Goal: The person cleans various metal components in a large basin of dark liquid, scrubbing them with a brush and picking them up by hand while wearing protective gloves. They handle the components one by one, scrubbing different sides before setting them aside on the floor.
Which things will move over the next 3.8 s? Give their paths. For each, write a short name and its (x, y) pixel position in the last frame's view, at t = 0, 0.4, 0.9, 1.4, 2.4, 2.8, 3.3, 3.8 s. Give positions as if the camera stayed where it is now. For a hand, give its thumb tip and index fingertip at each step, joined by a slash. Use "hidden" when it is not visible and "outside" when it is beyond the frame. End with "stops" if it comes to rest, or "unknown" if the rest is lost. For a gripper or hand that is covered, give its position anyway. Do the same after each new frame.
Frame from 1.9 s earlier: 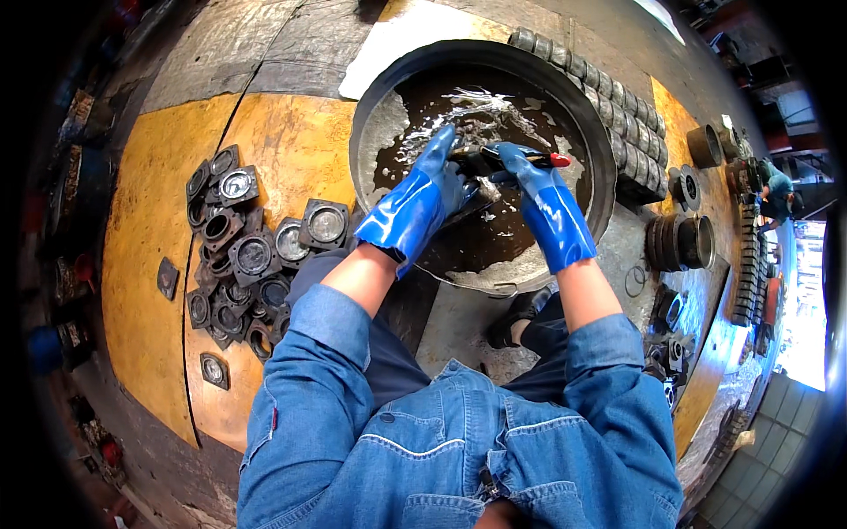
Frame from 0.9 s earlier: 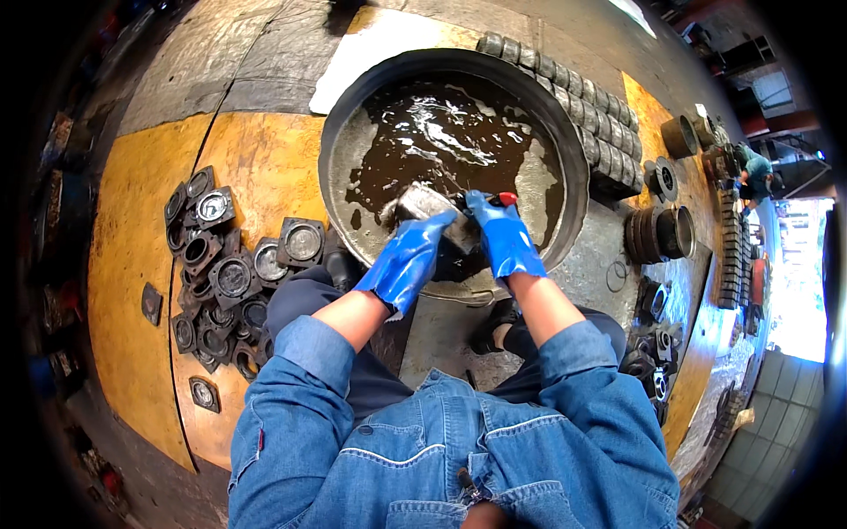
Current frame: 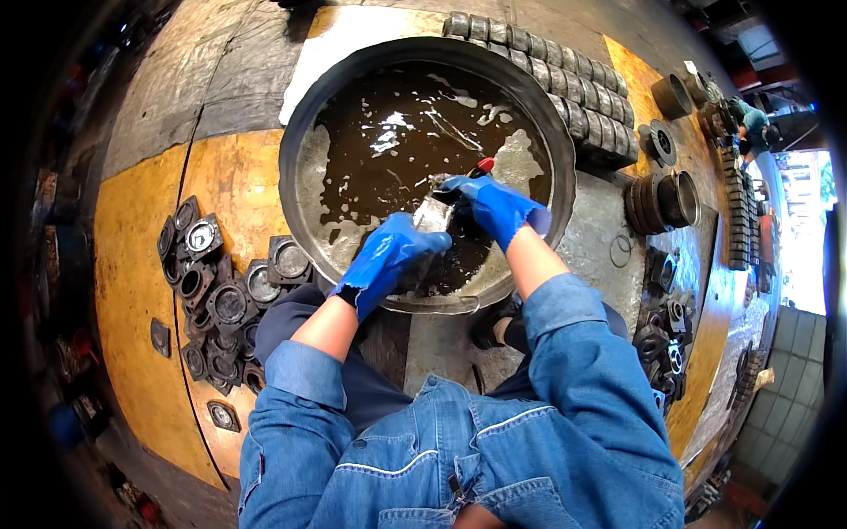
brush with red-tipped black handle: (466, 181) (467, 179) (463, 183) (507, 188) (448, 179) (446, 179) (429, 267) (433, 222)
metal bearing housing: (429, 227) (432, 224) (434, 229) (436, 214) (406, 219) (398, 218) stops
left hand: (447, 239)/(432, 246) (448, 243)/(425, 245) (441, 253)/(421, 242) (452, 224)/(445, 214) (367, 233)/(394, 207) (358, 217)/(371, 185) (365, 198)/(369, 190) (372, 190)/(383, 196)
right hand: (456, 184)/(447, 187) (459, 173)/(452, 180) (452, 185)/(448, 192) (497, 181)/(492, 189) (438, 178)/(439, 185) (434, 180)/(433, 185) (426, 268)/(417, 263) (428, 218)/(418, 209)

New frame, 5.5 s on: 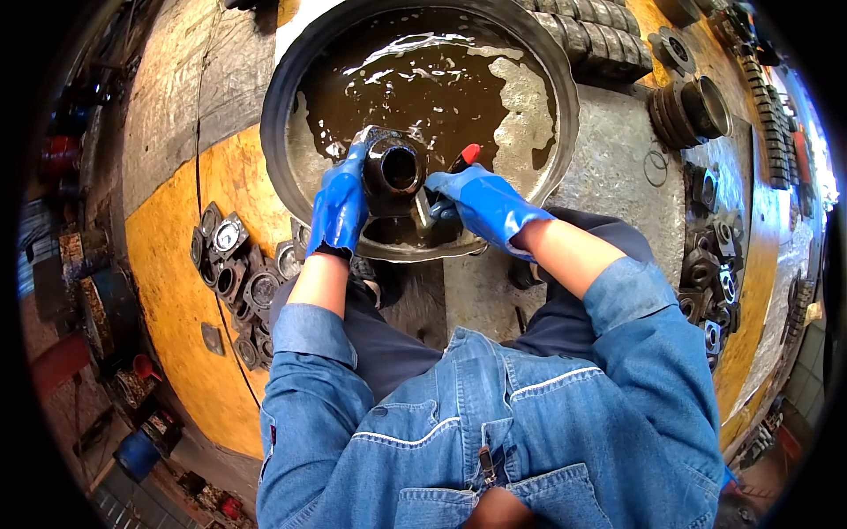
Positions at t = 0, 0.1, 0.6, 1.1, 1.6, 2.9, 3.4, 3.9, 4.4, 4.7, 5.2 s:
brush with red-tipped black handle: (447, 180) (442, 169) (469, 149) (448, 125) (422, 221) (430, 159) (471, 135) (480, 145) (439, 185) (461, 147) (451, 144)
metal bearing housing: (393, 172) (389, 173) (391, 170) (390, 169) (387, 171) (402, 171) (408, 174) (439, 163) (392, 194) (401, 182) (419, 170)
left hand: (363, 150)/(370, 150) (360, 145)/(371, 155) (358, 158)/(368, 148) (355, 172)/(362, 144) (348, 148)/(370, 152) (380, 166)/(381, 147) (400, 132)/(403, 133) (458, 145)/(426, 130) (410, 213)/(391, 170) (381, 237)/(368, 182) (418, 200)/(395, 165)
right hand: (432, 190)/(434, 197) (432, 170)/(439, 181) (446, 145)/(447, 156) (441, 126)/(444, 133) (411, 224)/(399, 217) (428, 160)/(423, 151) (449, 134)/(448, 133) (457, 133)/(458, 134) (426, 181)/(417, 176) (452, 144)/(450, 150) (437, 146)/(435, 156)

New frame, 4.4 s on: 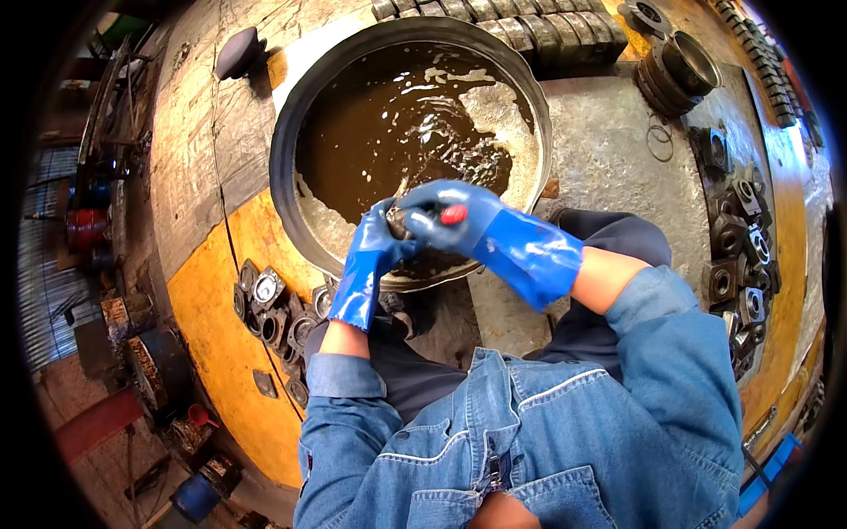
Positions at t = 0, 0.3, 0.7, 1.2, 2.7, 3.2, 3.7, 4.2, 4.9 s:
brush with red-tipped black handle: (430, 214) (452, 174) (446, 171) (434, 152) (437, 157) (424, 176) (457, 144) (424, 149) (410, 154)
metal bearing housing: (402, 227) (411, 215) (424, 201) (417, 192) (404, 205) (399, 210) (407, 201) (407, 204) (401, 208)
left hand: (421, 242)/(399, 206) (402, 269)/(382, 220) (427, 229)/(403, 200) (431, 220)/(411, 192) (408, 244)/(383, 218) (404, 242)/(377, 217) (410, 241)/(382, 216) stops
right hand: (416, 213)/(410, 210) (443, 172)/(444, 178) (433, 176)/(435, 185) (421, 154)/(420, 160) (440, 152)/(441, 155) (427, 175)/(430, 169) (452, 149)/(460, 147) (411, 154)/(421, 164) (405, 175)/(417, 174)

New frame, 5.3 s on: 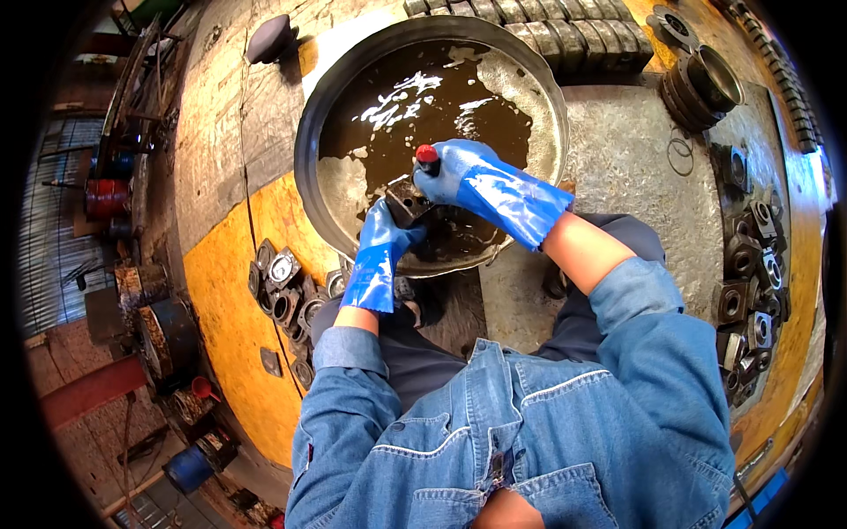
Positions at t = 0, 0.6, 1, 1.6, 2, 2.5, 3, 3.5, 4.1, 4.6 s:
brush with red-tipped black handle: (426, 167) (473, 143) (451, 133) (445, 154) (491, 153) (487, 145) (466, 132) (452, 152) (485, 143) (436, 141)
metal bearing housing: (413, 202) (426, 192) (424, 193) (417, 198) (426, 189) (421, 194) (425, 188) (419, 193) (423, 190) (419, 196)
right hand: (418, 172)/(430, 168) (469, 146)/(477, 144) (443, 135)/(452, 151) (440, 173)/(454, 177) (492, 162)/(502, 162) (479, 154)/(489, 159) (457, 136)/(465, 145) (448, 159)/(443, 154) (476, 154)/(491, 152) (428, 141)/(438, 153)

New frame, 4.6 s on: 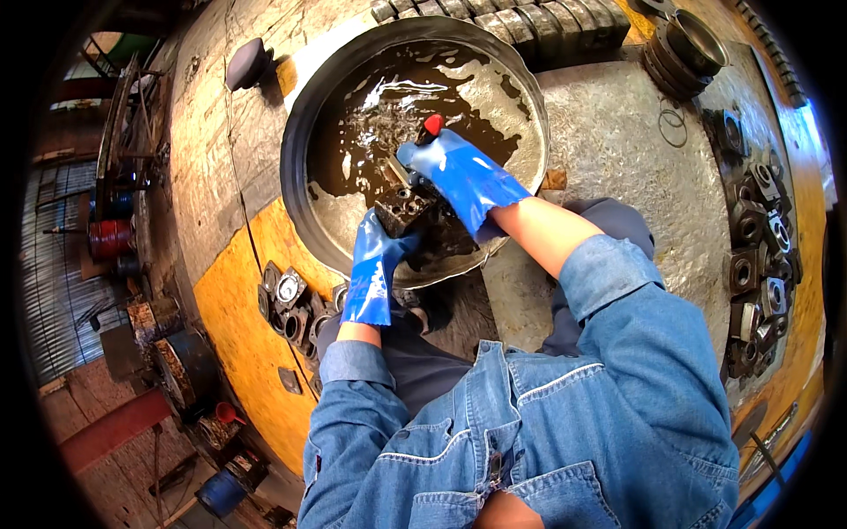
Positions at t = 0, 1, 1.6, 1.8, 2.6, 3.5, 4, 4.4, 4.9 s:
brush with red-tipped black handle: (416, 149) (455, 132) (485, 126) (487, 121) (492, 98) stops
metal bearing housing: (409, 205) (413, 197) (423, 181) (419, 176) (420, 191) (438, 221) (447, 239) (443, 257) (458, 241)
left hand: (421, 230)/(400, 205) (421, 231)/(401, 205) (431, 209)/(405, 194) (431, 192)/(403, 192) (417, 200)/(428, 207) (406, 198)/(405, 174) (418, 210)/(408, 179) (417, 222)/(411, 184) (414, 220)/(415, 185)
right hand: (406, 151)/(420, 161) (452, 140)/(458, 149) (473, 112)/(487, 107) (484, 96)/(483, 97) (440, 240)/(441, 241) (404, 212)/(413, 203) (404, 240)/(439, 232) (391, 269)/(424, 232) (430, 223)/(446, 201)

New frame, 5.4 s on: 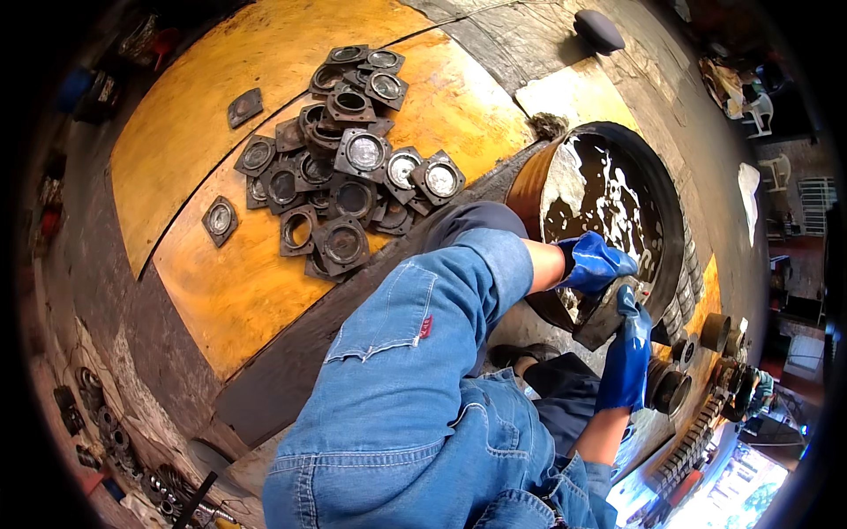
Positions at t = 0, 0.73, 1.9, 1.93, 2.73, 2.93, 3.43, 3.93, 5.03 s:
metal bearing housing: (609, 313) (600, 305) (593, 280) (594, 279) (594, 279) (595, 278) (593, 277) (598, 284) (600, 304)
left hand: (612, 281)/(628, 276) (613, 278)/(625, 267) (606, 234)/(606, 258) (605, 234)/(605, 257) (606, 233)/(599, 254) (607, 233)/(602, 252) (605, 234)/(600, 256) (617, 249)/(614, 269) (628, 270)/(629, 285)
right hand: (630, 299)/(622, 291) (621, 289)/(612, 288) (608, 273)/(607, 276) (608, 273)/(608, 276) (610, 272)/(608, 277) (610, 273)/(611, 275) (604, 271)/(604, 279) (604, 275)/(603, 277) (615, 282)/(611, 286)

